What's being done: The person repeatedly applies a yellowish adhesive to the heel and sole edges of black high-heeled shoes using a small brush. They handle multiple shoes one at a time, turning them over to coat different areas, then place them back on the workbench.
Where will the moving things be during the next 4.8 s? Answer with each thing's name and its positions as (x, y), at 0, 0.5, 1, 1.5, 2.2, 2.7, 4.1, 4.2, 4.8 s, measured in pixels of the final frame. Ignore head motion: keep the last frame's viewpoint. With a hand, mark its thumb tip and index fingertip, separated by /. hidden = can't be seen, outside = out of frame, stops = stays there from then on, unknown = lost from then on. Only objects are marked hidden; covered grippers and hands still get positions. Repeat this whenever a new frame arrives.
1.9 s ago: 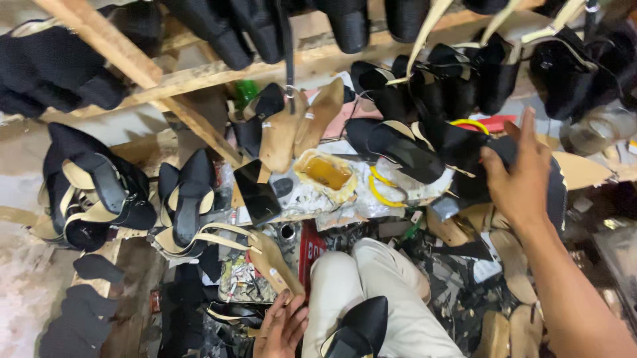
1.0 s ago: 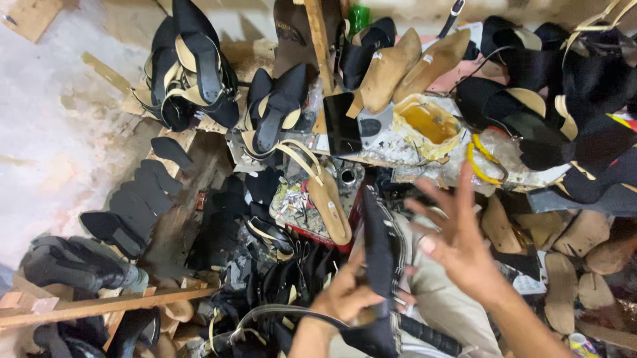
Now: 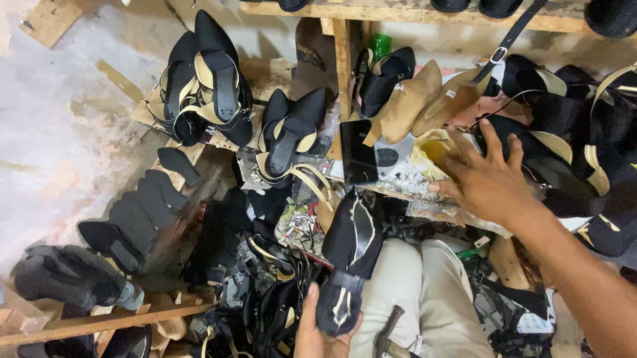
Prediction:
black pointed shoe with ankle strap: (350, 259) (383, 204) (402, 173) (421, 183) (438, 201) (405, 248) (369, 279) (351, 280) (374, 277)
left hand: (311, 287)/(337, 283) (339, 242)/(361, 237) (365, 223)/(381, 217) (370, 234)/(387, 233) (376, 234)/(396, 234) (304, 228)/(333, 183) (340, 213)/(360, 214) (342, 216)/(362, 216) (351, 209)/(375, 217)
right hand: (433, 188)/(438, 159) (456, 173)/(460, 158) (440, 274)/(416, 230) (462, 272)/(418, 249) (446, 288)/(403, 284) (428, 312)/(428, 257) (430, 211)/(425, 180) (430, 186)/(441, 157) (456, 168)/(458, 157)

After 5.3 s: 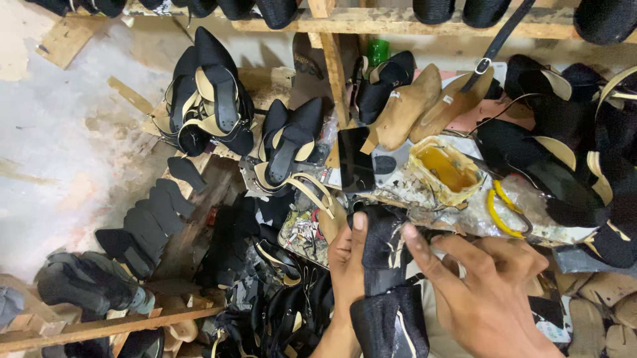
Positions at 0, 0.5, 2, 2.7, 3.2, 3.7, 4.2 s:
black pointed shoe with ankle strap: (386, 288) (382, 297) (378, 297) (365, 294) (388, 285) (389, 285) (391, 290)
left hand: (358, 217)/(387, 226) (363, 223)/(385, 229) (364, 219)/(385, 229) (352, 220)/(370, 217) (366, 203)/(389, 214) (364, 205)/(380, 222) (372, 210)/(392, 221)
right hand: (444, 266)/(406, 238) (449, 260)/(403, 247) (439, 281)/(386, 270) (429, 187)/(440, 165) (438, 279)/(405, 248) (448, 289)/(400, 278) (432, 305)/(396, 311)

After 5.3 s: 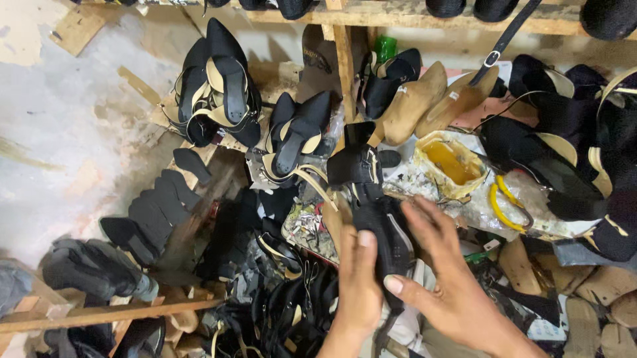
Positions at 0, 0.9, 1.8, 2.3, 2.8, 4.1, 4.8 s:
black pointed shoe with ankle strap: (376, 224) (390, 226) (401, 235) (400, 241) (379, 240) (397, 241) (398, 241)
left hand: (365, 233)/(377, 222) (366, 232)/(384, 220) (376, 237)/(398, 230) (379, 231)/(398, 222) (354, 214)/(381, 211) (384, 208)/(396, 213) (384, 207)/(397, 213)
right hand: (397, 284)/(412, 208) (451, 240)/(422, 208) (442, 280)/(400, 279) (441, 269)/(397, 268) (433, 185)/(442, 158) (442, 251)/(398, 252) (445, 248)/(406, 237)

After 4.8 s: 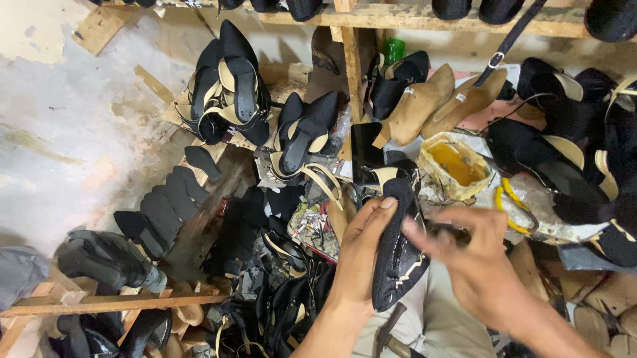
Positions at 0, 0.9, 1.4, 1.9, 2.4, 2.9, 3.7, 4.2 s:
black pointed shoe with ankle strap: (400, 239) (393, 216) (398, 213) (400, 217) (404, 216) (406, 216) (413, 220) (380, 227)
left hand: (388, 205)/(400, 212) (360, 225)/(383, 205) (386, 230)/(396, 203) (386, 227)/(397, 206) (380, 215)/(400, 208) (378, 214)/(404, 208) (390, 219)/(393, 214) (353, 214)/(371, 202)
right hand: (447, 247)/(408, 235) (457, 170)/(463, 161) (461, 245)/(421, 223) (453, 237)/(417, 234) (445, 232)/(411, 239) (438, 237)/(405, 239) (409, 261)/(467, 158) (429, 194)/(435, 155)

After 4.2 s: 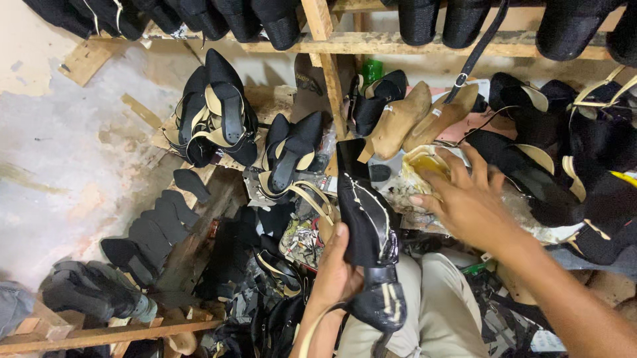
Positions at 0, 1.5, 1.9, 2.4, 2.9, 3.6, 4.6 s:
black pointed shoe with ankle strap: (370, 239) (386, 273) (357, 270) (361, 261) (369, 260) (356, 249) (380, 277)
left hand: (343, 228)/(360, 215) (366, 250)/(389, 258) (342, 226)/(373, 235) (346, 232)/(368, 228) (359, 228)/(378, 232) (349, 224)/(356, 206) (360, 259)/(381, 268)
right hand: (415, 204)/(418, 166) (445, 241)/(394, 234) (432, 238)/(392, 221) (436, 181)/(437, 173) (430, 254)/(387, 235) (422, 280)/(386, 285) (440, 246)/(391, 236)

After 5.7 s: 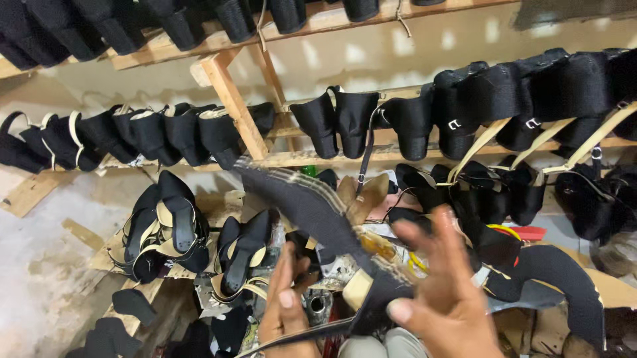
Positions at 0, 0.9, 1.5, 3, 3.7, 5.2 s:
black pointed shoe with ankle strap: (333, 239) (414, 96) (404, 114) stops
black pointed shoe with cream-lined strap: (246, 254) (246, 254) (246, 254) (248, 258) (344, 335) (331, 269)
left hand: (285, 300)/(289, 262) (321, 339)/(327, 323) (262, 314)/(250, 308) (223, 307)/(236, 295) outside (318, 330)/(336, 316)
right hand: (395, 308)/(442, 213) (398, 110)/(418, 34) (434, 297)/(419, 273) (412, 338)/(417, 279) (359, 282)/(386, 255) (382, 338)/(341, 321)

